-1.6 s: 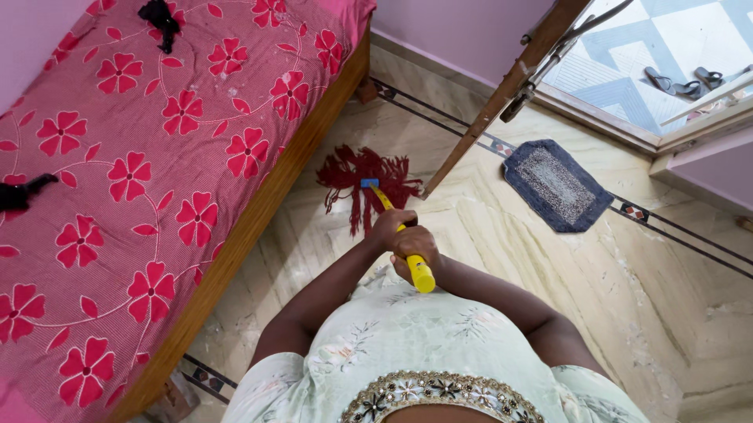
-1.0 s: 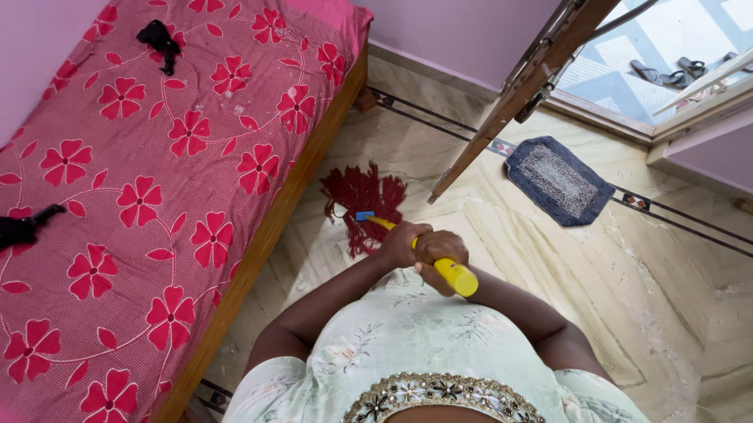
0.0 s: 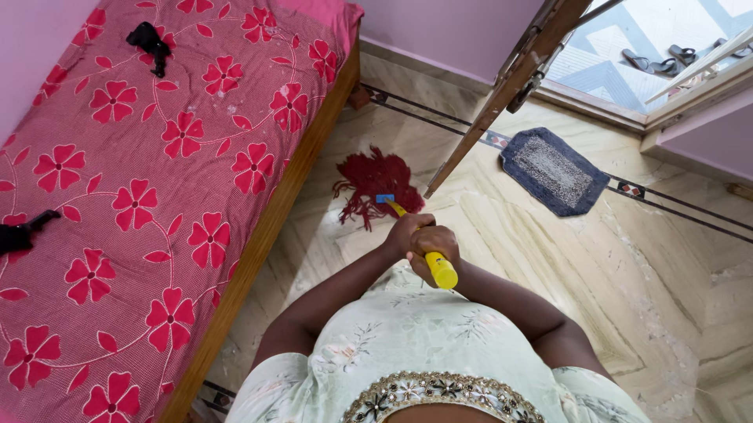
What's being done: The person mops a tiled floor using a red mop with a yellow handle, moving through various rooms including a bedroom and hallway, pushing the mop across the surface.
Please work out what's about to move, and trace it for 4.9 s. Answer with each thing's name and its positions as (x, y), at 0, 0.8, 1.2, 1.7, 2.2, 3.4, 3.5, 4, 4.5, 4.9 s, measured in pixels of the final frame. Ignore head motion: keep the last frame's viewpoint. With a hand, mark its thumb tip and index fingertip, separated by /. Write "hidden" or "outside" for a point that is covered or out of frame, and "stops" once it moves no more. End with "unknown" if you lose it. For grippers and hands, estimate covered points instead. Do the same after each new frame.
red string mop with yellow handle: (393, 206) (400, 204) (404, 176) (414, 212) (493, 234) (675, 308) (678, 294) (722, 273) (752, 314) (740, 236)
left hand: (436, 241)/(430, 233) (447, 241)/(441, 230) (433, 224)/(423, 220) (457, 272)/(453, 260) (518, 301)/(512, 289) (625, 367)/(620, 353) (628, 352)/(620, 339) (657, 347)/(650, 331) (671, 353)/(666, 341) (681, 298)/(673, 286)
right hand: (410, 254)/(423, 257) (429, 252)/(445, 256) (409, 247)/(419, 251) (444, 273)/(457, 282) (524, 303)/(533, 316) (655, 364)/(672, 379) (656, 348)/(672, 363) (711, 331)/(719, 345) (712, 306)/(721, 318) (710, 266)/(727, 278)

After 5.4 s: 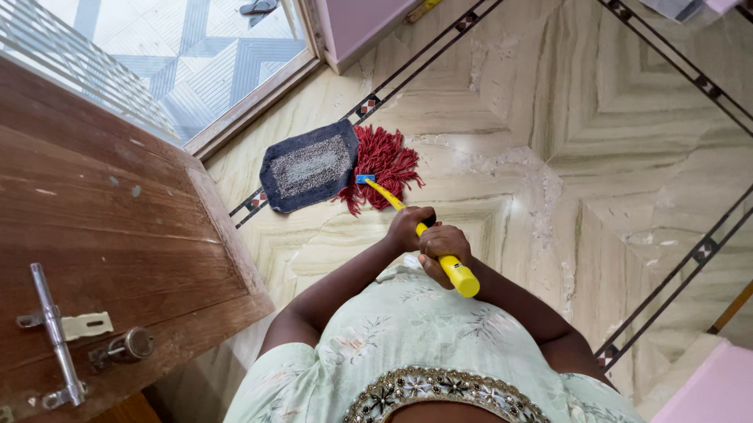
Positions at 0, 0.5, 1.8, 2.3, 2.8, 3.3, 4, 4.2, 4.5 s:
red string mop with yellow handle: (379, 188) (409, 186) (346, 399) (344, 390) (372, 376) (345, 389) (368, 371) (361, 327) (361, 298)
blue and grey doormat: (309, 166) (345, 160) (289, 199) stops
left hand: (442, 226)/(427, 224) (462, 208)/(449, 205) (399, 347)/(391, 351) (377, 325)/(376, 333) (395, 304)/(391, 314) (381, 320)/(375, 327) (392, 322)/(395, 333) (399, 290)/(400, 300) (400, 266)/(398, 273)
right hand: (422, 259)/(435, 260) (471, 245)/(486, 233) outside (436, 402)/(437, 389) (450, 360)/(450, 346) (433, 367)/(432, 354) (453, 378)/(452, 364) (454, 344)/(454, 331) (440, 320)/(438, 311)

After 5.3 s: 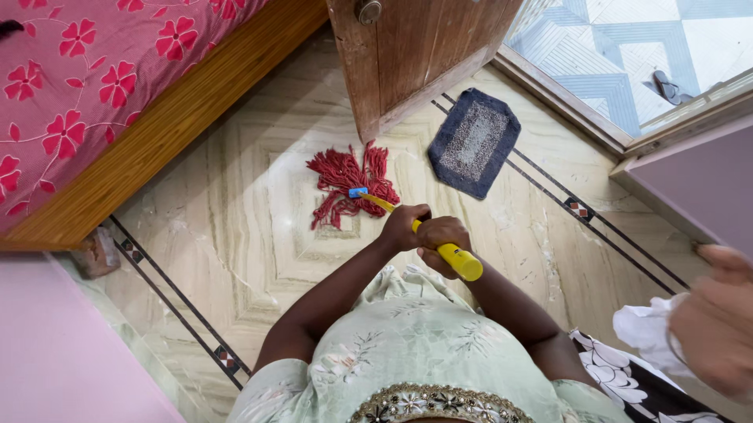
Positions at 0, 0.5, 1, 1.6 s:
red string mop with yellow handle: (371, 199) (374, 172) (339, 213) (271, 181)
left hand: (434, 233)/(425, 222) (421, 208)/(410, 206) (420, 228)/(410, 218) (340, 197)/(332, 198)
right hand: (422, 253)/(433, 252) (392, 239)/(405, 239) (411, 245)/(426, 244) (311, 234)/(323, 229)

